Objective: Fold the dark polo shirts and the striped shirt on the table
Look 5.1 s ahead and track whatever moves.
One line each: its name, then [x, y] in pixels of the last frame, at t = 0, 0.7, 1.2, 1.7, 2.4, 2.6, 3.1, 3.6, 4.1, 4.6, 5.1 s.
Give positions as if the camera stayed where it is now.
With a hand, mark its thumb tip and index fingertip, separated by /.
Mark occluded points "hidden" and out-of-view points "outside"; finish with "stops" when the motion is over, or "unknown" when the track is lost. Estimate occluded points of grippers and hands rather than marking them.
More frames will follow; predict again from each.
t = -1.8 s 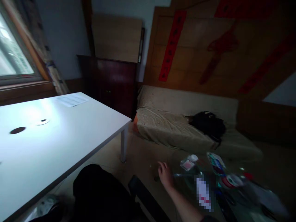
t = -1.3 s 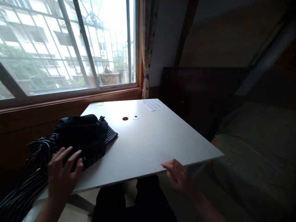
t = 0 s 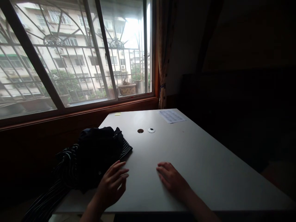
dark shirt with thin white stripes: [65, 171] [66, 169] [75, 157] stops
left hand: [122, 179]/[130, 177] [124, 142]/[124, 137] [141, 173]/[144, 157] [147, 173]/[149, 154] stops
right hand: [161, 176]/[156, 170] [171, 164]/[166, 164] [172, 169]/[167, 157] [155, 173]/[152, 153] [154, 174]/[150, 154] stops

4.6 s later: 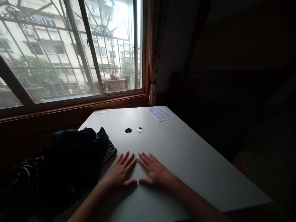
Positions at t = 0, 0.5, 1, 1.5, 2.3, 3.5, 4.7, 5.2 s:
black polo shirt with striped cuffs: [72, 168] [72, 168] [72, 168] [72, 168] [72, 168] [79, 162] [112, 160] [145, 163]

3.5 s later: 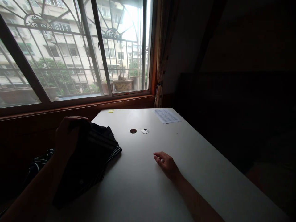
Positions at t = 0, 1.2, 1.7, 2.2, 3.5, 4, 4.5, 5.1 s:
black polo shirt with striped cuffs: [88, 157] [118, 158] [149, 165] [178, 171] [173, 172] [173, 172] [173, 172] [169, 173]
dark shirt with thin white stripes: [41, 163] [41, 163] [41, 163] [41, 163] [91, 155] [86, 158] [80, 162] [80, 162]
navy blue polo shirt: [80, 135] [80, 135] [80, 135] [80, 135] [77, 122] hidden hidden hidden
left hand: [83, 125]/[83, 122] [86, 153]/[86, 145] [83, 153]/[81, 146] [115, 157]/[120, 146] [87, 127]/[85, 124] unknown
right hand: [156, 157]/[153, 156] [147, 152]/[144, 146] unknown

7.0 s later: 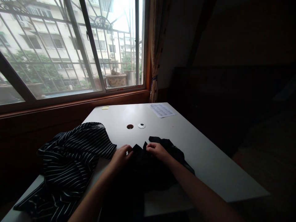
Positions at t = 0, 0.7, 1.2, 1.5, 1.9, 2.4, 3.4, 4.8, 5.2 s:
black polo shirt with striped cuffs: [144, 171] [146, 174] [147, 176] [148, 176] [141, 168] [143, 156] [149, 168] [156, 154] [154, 155]
left hand: [134, 151]/[134, 153] [142, 157]/[143, 159] [146, 159]/[146, 160] [143, 156]/[144, 155] [130, 144]/[130, 144] [121, 129]/[122, 129] unknown
right hand: [146, 150]/[147, 150] [148, 155]/[148, 155] [151, 155]/[152, 157] [153, 152]/[153, 155] [167, 152]/[164, 146] [218, 151]/[215, 151] [183, 153]/[183, 157] [182, 120]/[184, 116] [173, 112]/[171, 108]

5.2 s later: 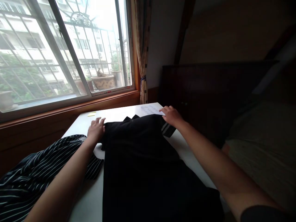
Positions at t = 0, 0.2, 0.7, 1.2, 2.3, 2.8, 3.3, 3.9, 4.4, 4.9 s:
black polo shirt with striped cuffs: [143, 170] [146, 173] [146, 173] [138, 178] [136, 178] [136, 178] [136, 178] [136, 177] [137, 180] [135, 175]
left hand: [104, 125]/[106, 119] [119, 146]/[122, 142] [110, 205]/[118, 189] [95, 214]/[109, 201] [59, 152]/[65, 138] [109, 206]/[115, 189] unknown
right hand: [162, 117]/[159, 112] [158, 138]/[158, 133] [191, 191]/[181, 167] [181, 180]/[173, 167] [164, 166]/[159, 153] [191, 221]/[170, 188] [191, 173]/[185, 171] [154, 141]/[153, 137] [162, 155]/[162, 149] [142, 145]/[143, 138]

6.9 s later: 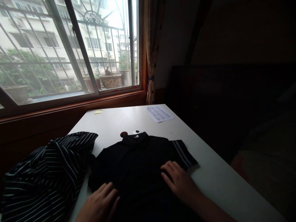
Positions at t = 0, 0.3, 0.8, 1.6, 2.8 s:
black polo shirt with striped cuffs: [139, 180] [139, 180] [137, 178] [136, 176] [139, 174]
left hand: [114, 198]/[119, 198] [131, 156]/[138, 152] [128, 148]/[129, 142] [131, 136]/[133, 135] [125, 136]/[126, 134]
right hand: [164, 174]/[161, 171] [141, 146]/[138, 145] [142, 144]/[139, 140] [141, 144]/[139, 141] [145, 134]/[146, 133]

